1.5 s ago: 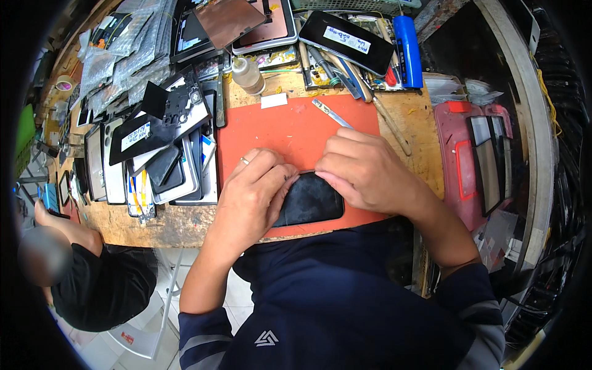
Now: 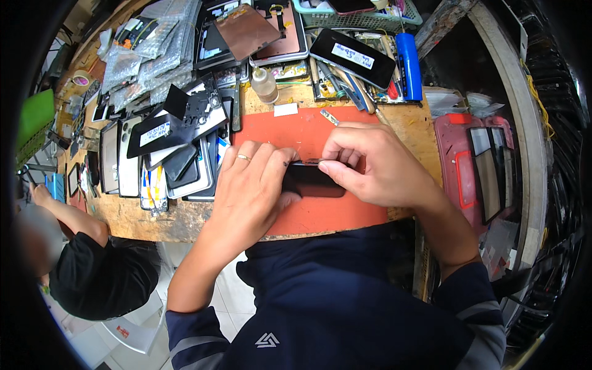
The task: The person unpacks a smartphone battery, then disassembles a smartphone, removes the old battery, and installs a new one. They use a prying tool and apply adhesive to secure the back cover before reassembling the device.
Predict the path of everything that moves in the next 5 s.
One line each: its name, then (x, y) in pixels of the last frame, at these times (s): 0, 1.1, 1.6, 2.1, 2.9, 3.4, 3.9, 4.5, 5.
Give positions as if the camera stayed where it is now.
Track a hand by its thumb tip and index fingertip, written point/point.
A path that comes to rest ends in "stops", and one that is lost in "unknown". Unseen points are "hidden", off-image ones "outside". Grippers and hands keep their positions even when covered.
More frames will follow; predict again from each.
black smartphone: (298, 179) (296, 181) (297, 177) (310, 189) (305, 178) (303, 175) (302, 178) (303, 183) (303, 187)
double-edge razor blade: (309, 162) (310, 183) (312, 182) hidden hidden hidden hidden hidden hidden
clear plastic prying sheet: hidden hidden hidden hidden hidden (374, 95) (367, 154) (352, 234) (348, 227)
left hand: (289, 199)/(293, 157) (294, 201)/(298, 189) (303, 197)/(306, 186) (300, 193)/(301, 186) (307, 179)/(298, 176) (309, 169)/(300, 167) (304, 179)/(296, 175) (305, 192)/(296, 186) (305, 195)/(296, 189)
right hand: (325, 168)/(332, 165) (325, 188)/(339, 186) (332, 191)/(341, 187) (326, 202)/(337, 193) (372, 50)/(373, 42) (392, 96)/(395, 86) (386, 177)/(383, 172) (361, 227)/(365, 217) (359, 218)/(362, 209)

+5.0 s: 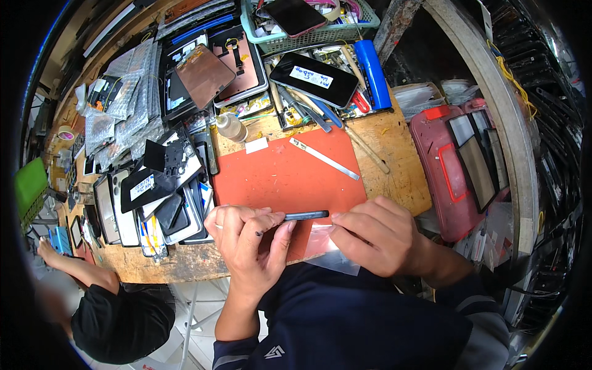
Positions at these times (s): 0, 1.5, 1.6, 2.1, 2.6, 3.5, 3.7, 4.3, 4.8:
black smartphone: (285, 217) (277, 196) (278, 196) (293, 197) (293, 202) (293, 202) (294, 200) (289, 200) (290, 198)
clear plastic prying sheet: (332, 250) (297, 173) (295, 171) (314, 177) (337, 182) (333, 181) (318, 180) (300, 181) (284, 176)
left hand: (288, 224)/(278, 222) (261, 218)/(228, 177) (260, 218)/(228, 175) (268, 220)/(247, 171) (266, 222)/(245, 174) (267, 221)/(247, 176) (268, 221)/(247, 175) (272, 218)/(234, 177) (274, 219)/(239, 177)
right hand: (343, 239)/(342, 232) (308, 175)/(307, 173) (305, 173)/(305, 172) (326, 180)/(328, 175) (340, 190)/(342, 187) (342, 185)/(345, 182) (328, 184)/(332, 181) (311, 183)/(313, 180) (294, 175)/(297, 175)

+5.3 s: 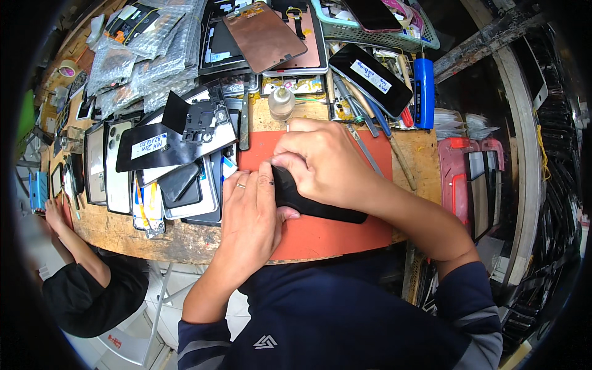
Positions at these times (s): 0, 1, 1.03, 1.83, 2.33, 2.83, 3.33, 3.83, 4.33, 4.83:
black smartphone: (313, 202) (325, 194) (325, 193) (325, 195) (322, 188) (333, 188) (319, 189) (322, 189) stops
small needle-tip squeeze bottle: (281, 103) (281, 103) (281, 103) (281, 103) (281, 103) (281, 103) (305, 106) (396, 221) (396, 216) (393, 215)
clear plastic prying sheet: (326, 171) (338, 176) (336, 174) (356, 72) hidden hidden hidden hidden hidden hidden
left hand: (293, 209)/(269, 159) (297, 209)/(274, 164) (297, 210)/(274, 164) (299, 207)/(273, 166) (298, 200)/(271, 161) (305, 202)/(285, 147) (295, 209)/(271, 152) stops
right hand: (282, 160)/(287, 159) (350, 180)/(351, 176) (347, 178)/(348, 174) (323, 149)/(323, 135) unknown

